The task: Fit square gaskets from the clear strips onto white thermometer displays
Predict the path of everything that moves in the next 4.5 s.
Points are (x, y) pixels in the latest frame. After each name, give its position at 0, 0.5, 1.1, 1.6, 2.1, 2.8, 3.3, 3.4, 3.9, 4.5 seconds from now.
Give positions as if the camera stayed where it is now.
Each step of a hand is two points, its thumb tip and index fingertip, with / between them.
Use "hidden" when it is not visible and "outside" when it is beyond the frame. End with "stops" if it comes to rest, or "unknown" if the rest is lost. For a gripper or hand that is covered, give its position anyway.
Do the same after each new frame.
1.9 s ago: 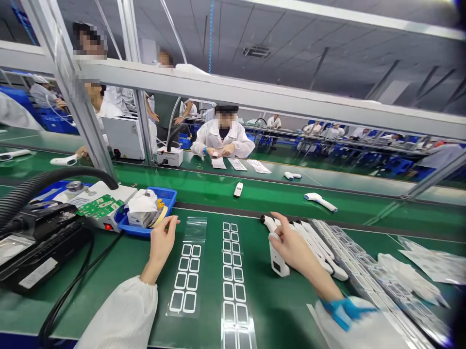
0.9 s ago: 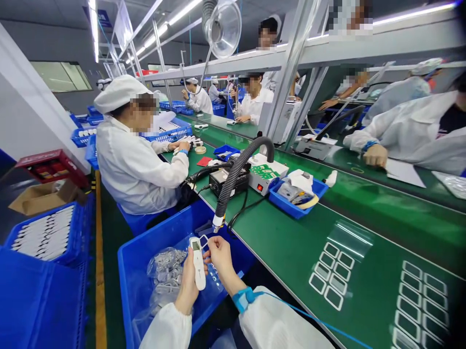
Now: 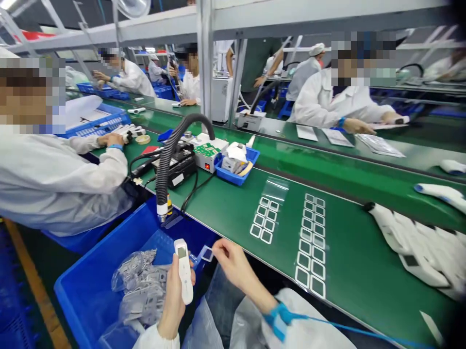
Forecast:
white thermometer: (184, 271) (249, 298) (260, 304) (263, 303) (270, 315) (276, 319) (279, 318) (282, 318) (289, 318) (289, 317)
white square gasket: (207, 254) (293, 296) (294, 294) (295, 293) (294, 294) (284, 289) (282, 286) (284, 288) (291, 292) (291, 295)
left hand: (180, 251)/(189, 253) (245, 272)/(257, 287) (258, 273)/(269, 295) (260, 272)/(270, 292) (268, 279)/(278, 302) (278, 284)/(280, 306) (288, 287)/(286, 307) (300, 297)/(291, 309) (311, 305)/(296, 310) (307, 306)/(293, 310)
right hand: (215, 247)/(216, 256) (298, 286)/(304, 300) (300, 282)/(307, 295) (301, 278)/(308, 293) (299, 277)/(305, 294) (293, 281)/(289, 294) (302, 288)/(288, 273) (300, 280)/(287, 270) (300, 275)/(285, 274) (294, 273)/(284, 275)

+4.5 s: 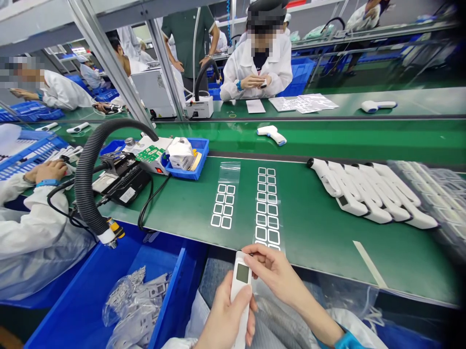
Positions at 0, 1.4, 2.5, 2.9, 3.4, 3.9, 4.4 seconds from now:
white thermometer: (242, 296) (192, 254) (183, 264) (181, 265) (185, 267) (187, 271) (190, 274)
white square gasket: (243, 273) (191, 238) (182, 239) (178, 239) (183, 241) (186, 244) (188, 247)
white wiping cloth: (180, 147) (180, 148) (175, 228) (190, 229) (203, 228) (212, 231) (212, 235)
left hand: (253, 280)/(251, 284) (195, 239)/(205, 252) (174, 241)/(191, 248) (169, 242)/(190, 250) (174, 244)/(195, 253) (177, 246)/(198, 256) (181, 249)/(202, 261)
right hand: (242, 253)/(240, 255) (194, 167)/(194, 170) (178, 225)/(183, 234) (184, 225)/(189, 234) (199, 219)/(206, 228) (206, 217)/(211, 224) (207, 224)/(211, 232)

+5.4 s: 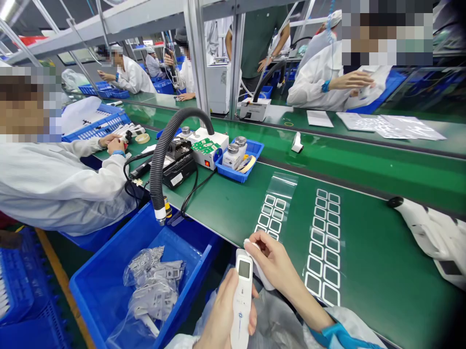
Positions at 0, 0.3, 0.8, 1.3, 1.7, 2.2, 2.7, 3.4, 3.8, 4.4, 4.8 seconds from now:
white thermometer: (242, 297) (237, 296) (223, 284) (207, 265) (201, 243) (376, 225) (462, 152) outside stops
white square gasket: (245, 269) (244, 267) (243, 263) (235, 255) (226, 236) (317, 254) hidden hidden hidden hidden hidden
white square gasket: hidden hidden hidden hidden hidden hidden hidden (299, 199) (307, 192) (298, 191) (300, 192)
white wiping cloth: (261, 267) (265, 262) (256, 258) (266, 168) (250, 165) stops
short clear gasket strip: (273, 212) (273, 212) (273, 212) (273, 212) (273, 212) (273, 212) (273, 212) (285, 216) (292, 211) (278, 210) (279, 212)
left hand: (238, 266)/(253, 290) (238, 265)/(251, 286) (237, 262)/(249, 280) (227, 253)/(246, 274) (222, 237)/(239, 248) (294, 218)/(293, 237) (278, 187)/(274, 193) (294, 183)/(288, 190) (295, 184)/(294, 190) (290, 181)/(285, 188) (293, 183)/(287, 189)
right hand: (246, 241)/(250, 248) (254, 241)/(257, 248) (259, 260)/(254, 273) (266, 150)/(269, 148) (264, 157)/(263, 158) (333, 257)/(315, 246) (424, 167)/(432, 171) (323, 185)/(311, 178) (313, 181)/(309, 188) (313, 192)/(307, 193) (310, 188)/(309, 193)

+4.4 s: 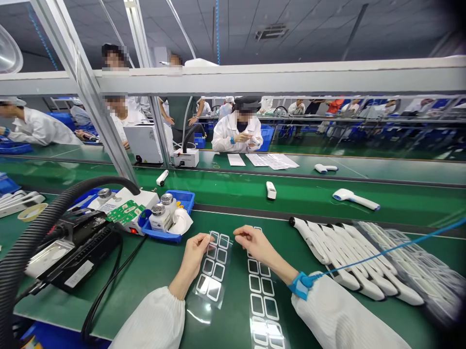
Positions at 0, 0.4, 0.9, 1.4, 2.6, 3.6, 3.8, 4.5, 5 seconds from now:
white thermometer: (312, 241) (312, 241) (312, 241) (312, 241) outside outside outside outside outside
white square gasket: (224, 241) (226, 241) (230, 241) (277, 197) outside outside outside outside outside
short clear gasket strip: (213, 269) (214, 270) (220, 271) (222, 266) stops
left hand: (214, 235)/(214, 239) (216, 236)/(217, 240) (218, 237)/(219, 240) (217, 235)/(216, 236) outside outside outside outside outside
right hand: (235, 237)/(233, 238) (232, 234)/(232, 240) (229, 238)/(224, 223) (288, 225)/(279, 203) outside outside outside outside outside

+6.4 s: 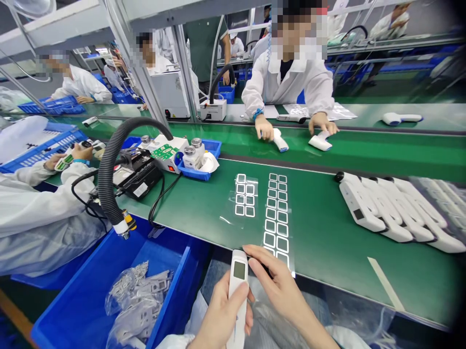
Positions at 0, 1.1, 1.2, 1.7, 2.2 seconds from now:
white thermometer: (237, 297) (250, 297) (250, 293) (235, 225) (228, 179)
white square gasket: (240, 270) (254, 278) (255, 278) (238, 211) (229, 169)
left hand: (252, 277)/(248, 286) (267, 286)/(259, 291) (269, 287)/(261, 290) (250, 222)/(241, 216) (237, 175)/(231, 175)
right hand: (251, 259)/(240, 251) (251, 258)/(251, 262) (253, 257)/(253, 260) (308, 220)/(301, 221) (305, 174)/(300, 180)

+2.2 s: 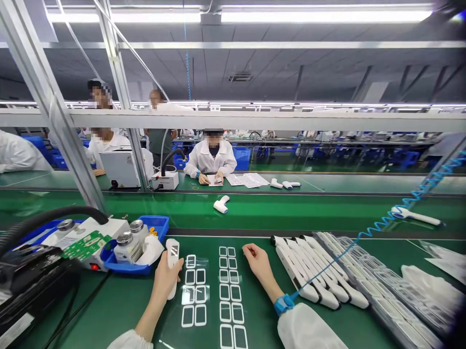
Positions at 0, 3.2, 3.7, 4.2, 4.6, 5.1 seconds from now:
white thermometer: (172, 267) hidden hidden hidden (175, 257) (175, 256)
white square gasket: (173, 251) hidden hidden hidden (175, 242) (176, 242)
right hand: (244, 246)/(243, 252) (242, 253)/(237, 248) (240, 251)/(241, 252) (242, 245)/(244, 252) (237, 236)/(241, 242) (234, 210)/(234, 215)

